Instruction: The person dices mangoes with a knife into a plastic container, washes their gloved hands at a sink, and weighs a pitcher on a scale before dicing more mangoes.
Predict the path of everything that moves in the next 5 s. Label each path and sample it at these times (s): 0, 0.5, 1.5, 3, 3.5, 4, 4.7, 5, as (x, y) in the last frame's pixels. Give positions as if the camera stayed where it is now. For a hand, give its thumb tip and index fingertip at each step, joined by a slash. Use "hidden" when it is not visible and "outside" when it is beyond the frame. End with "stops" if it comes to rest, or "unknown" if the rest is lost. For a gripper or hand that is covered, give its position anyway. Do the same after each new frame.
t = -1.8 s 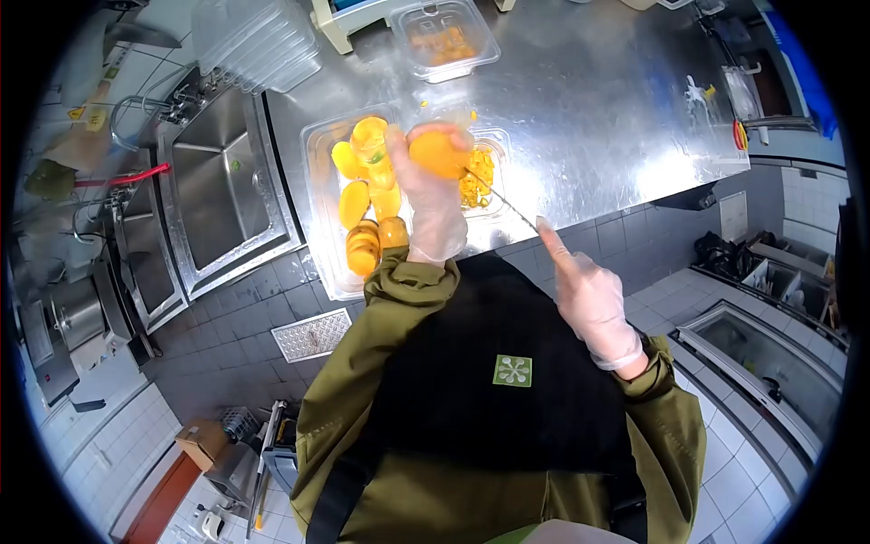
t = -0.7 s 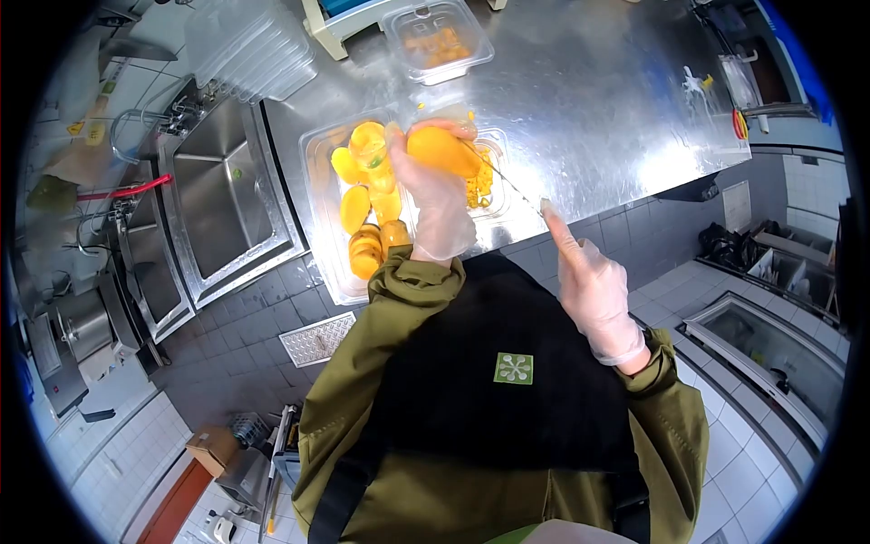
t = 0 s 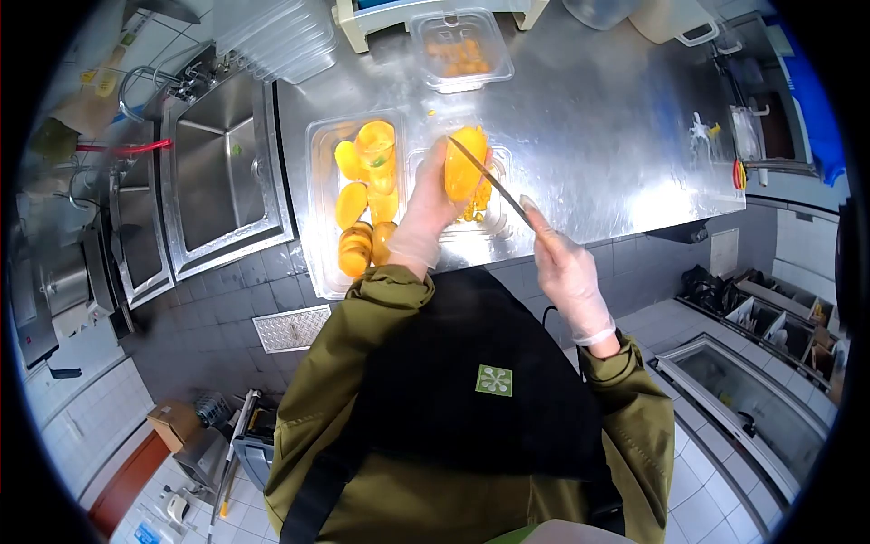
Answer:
black-handled kitchen knife: (506, 196) (506, 186) (495, 188) (481, 193) (513, 176) (513, 177) (513, 169) (523, 160)
scored mango half: (465, 163) (482, 172) stops
left hand: (441, 141)/(472, 135) (448, 146)/(491, 139) (448, 152)/(485, 143) (448, 157)/(490, 146) (462, 155)/(493, 151) stops
right hand: (543, 244)/(533, 204) (524, 215)/(535, 217) (514, 215)/(521, 205) (504, 218)/(511, 214) (528, 205)/(538, 206) (530, 206)/(540, 207) (529, 196)/(539, 200) (540, 196)/(549, 201)

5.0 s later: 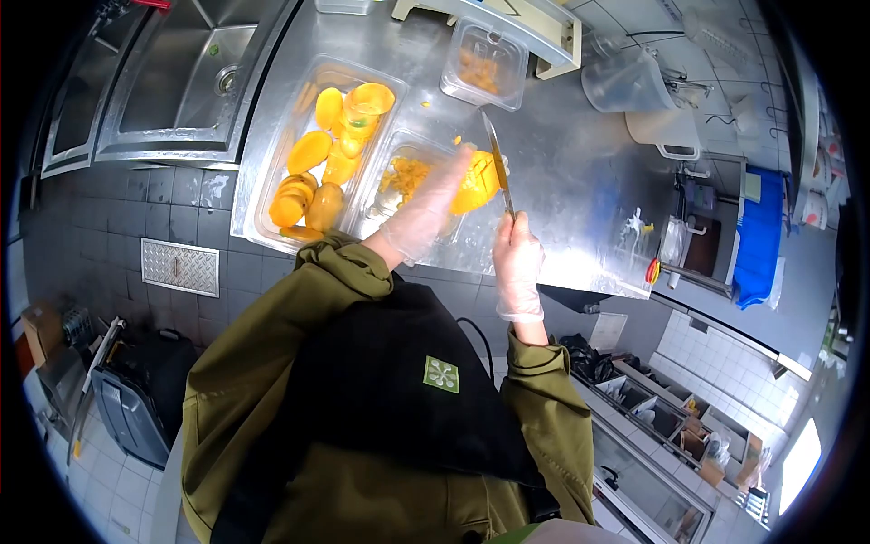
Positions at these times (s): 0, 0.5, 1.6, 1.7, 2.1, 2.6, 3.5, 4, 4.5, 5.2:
black-handled kitchen knife: (504, 184) (511, 186) (508, 171) (521, 174) (502, 188) (457, 194) (454, 201) (449, 195) (439, 199) (427, 199)
scored mango half: (476, 182) (470, 181) (462, 187) (474, 182) (471, 188) (445, 176) (453, 172) (442, 173) (435, 180) (430, 181)
left hand: (466, 152)/(490, 163) (461, 152)/(480, 162) (456, 157)/(476, 168) (455, 169)/(467, 179) (450, 186)/(457, 181) (437, 175)/(445, 173) (455, 177)/(458, 167) (442, 181)/(444, 178) (432, 187)/(436, 183) (428, 194)/(429, 189)
right hand: (506, 220)/(510, 227) (509, 217)/(513, 219) (485, 182)/(483, 191) (496, 181)/(494, 188) (495, 192)/(493, 203) (483, 220)/(460, 225) (465, 231)/(479, 239) (460, 219)/(470, 225) (457, 226)/(460, 237) (450, 221)/(456, 229)

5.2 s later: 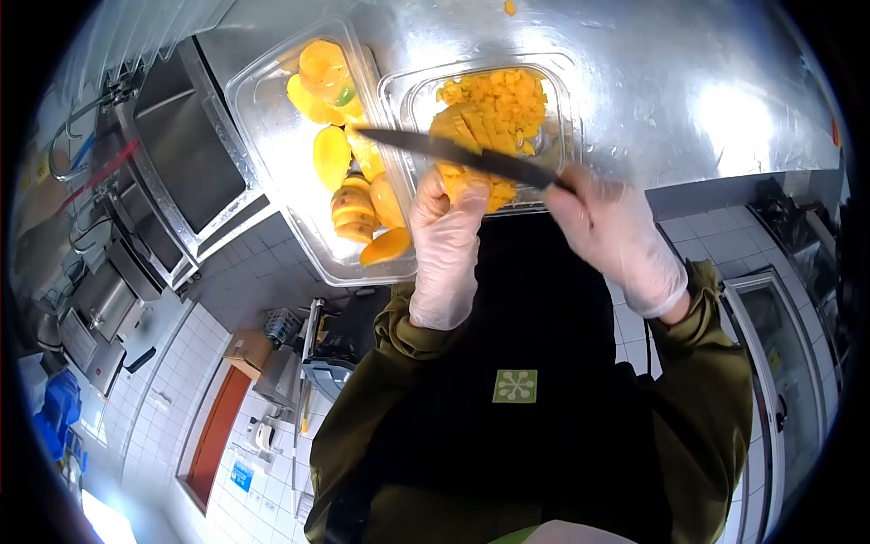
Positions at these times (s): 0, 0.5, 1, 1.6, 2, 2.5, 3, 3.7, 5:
black-handled kitchen knife: (496, 163) (499, 140) (500, 183) (478, 154) (487, 186) (478, 169) (475, 146) (482, 169) (489, 188)
scored mango half: (472, 152) (492, 173) (478, 139) (489, 163) (470, 155) (468, 158) (485, 185) (454, 144) (464, 144)
left hand: (478, 180)/(476, 169) (499, 209)/(494, 203) (484, 186)/(477, 148) (512, 199)/(497, 190) (492, 192)/(485, 174) (494, 196)/(488, 193) (494, 202)/(491, 216) (478, 190)/(460, 154) (470, 192)/(451, 153)
right hand: (548, 192)/(569, 190) (555, 169)/(575, 161) (568, 199)/(586, 212) (538, 182)/(563, 161) (543, 203)/(570, 193) (530, 189)/(557, 167) (527, 167)/(552, 151) (537, 203)/(562, 194) (544, 213)/(567, 198)

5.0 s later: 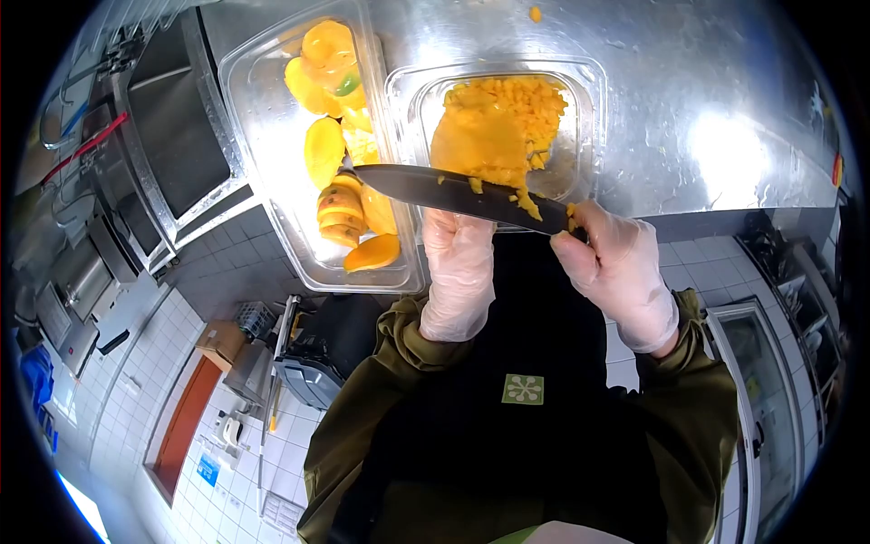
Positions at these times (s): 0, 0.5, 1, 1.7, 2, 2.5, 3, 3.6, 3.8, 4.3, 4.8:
black-handled kitchen knife: (496, 203) (489, 189) (462, 180) (462, 167) (476, 120) (478, 168) (473, 169) (480, 172) (473, 163) (478, 183) (491, 149)
scored mango half: (480, 152) (473, 152) (472, 164) (477, 183) (487, 192) (466, 188) (471, 195) (474, 206) (481, 210) stops
left hand: (482, 206)/(463, 160) (504, 207)/(485, 161) (487, 208)/(473, 173) (500, 223)/(495, 196) (492, 232)/(489, 206) (464, 231)/(455, 157) (465, 231)/(454, 163) (473, 232)/(470, 185) (484, 236)/(483, 205) (476, 228)/(480, 188) (480, 240)/(482, 227)
right hand: (554, 236)/(579, 222) (546, 225)/(571, 218) (528, 217)/(551, 205) (516, 202)/(545, 189) (531, 173)/(565, 174) (531, 209)/(556, 188) (527, 210)/(558, 206) (537, 211)/(567, 209) (525, 201)/(559, 199) (545, 223)/(565, 208) (553, 197)/(578, 194)

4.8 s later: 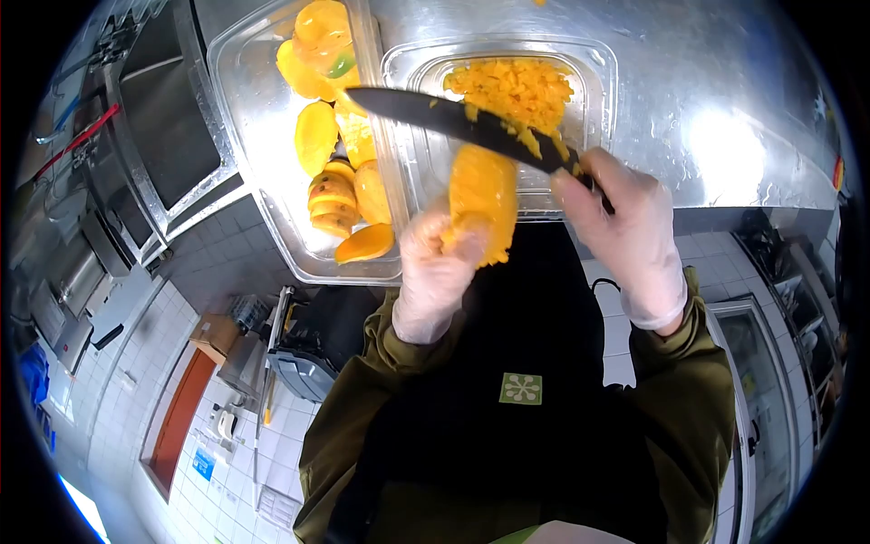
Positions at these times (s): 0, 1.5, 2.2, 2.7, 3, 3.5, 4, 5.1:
black-handled kitchen knife: (493, 133) (479, 188) (459, 144) (461, 158) (458, 130) (544, 67) (537, 147) (490, 168)
scored mango half: (483, 201) (463, 156) (486, 196) (480, 196) (469, 198) (467, 192) (458, 180) (483, 187)
left hand: (480, 230)/(483, 216) (474, 210)/(465, 175) (502, 226)/(491, 212) (486, 230)/(480, 214) (461, 222)/(464, 202) (351, 217)/(413, 132) (450, 197)/(452, 150) (502, 222)/(496, 175)
right hand: (558, 185)/(585, 182) (535, 221)/(566, 210) (506, 181)/(547, 178) (513, 186)/(555, 184) (525, 196)/(548, 172) (538, 179)/(527, 162) (582, 196)/(567, 192) (559, 197)/(577, 199)

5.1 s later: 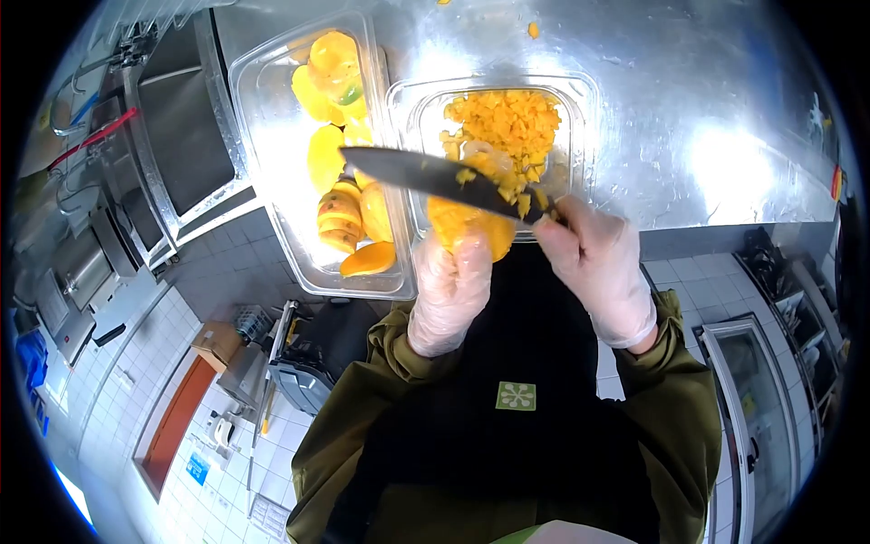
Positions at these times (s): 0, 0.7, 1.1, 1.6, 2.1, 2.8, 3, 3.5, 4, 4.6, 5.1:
black-handled kitchen knife: (481, 192) (507, 227) (507, 225) (476, 212) (487, 203) (490, 210) (486, 211) (470, 199) (485, 161) (491, 170) (502, 191)
scored mango half: (472, 209) (481, 195) (478, 191) (484, 190) (482, 190) (480, 205) (481, 208) (476, 218) (499, 232) (478, 226) (482, 206)
left hand: (487, 240)/(484, 199) (487, 232)/(490, 198) (481, 214)/(490, 196) (494, 215)/(498, 204) (483, 211)/(487, 200) (479, 223)/(489, 204) (488, 228)/(484, 177) (473, 231)/(487, 204) (496, 257)/(500, 229) (471, 237)/(475, 205) (486, 232)/(484, 199)
right hand: (543, 219)/(561, 220) (568, 240)/(600, 248) (557, 244)/(593, 241) (520, 235)/(558, 227) (548, 226)/(573, 228) (561, 231)/(581, 230) (552, 229)/(575, 229) (517, 228)/(556, 226) (534, 206)/(557, 204) (546, 204)/(570, 210) (556, 226)/(580, 239)

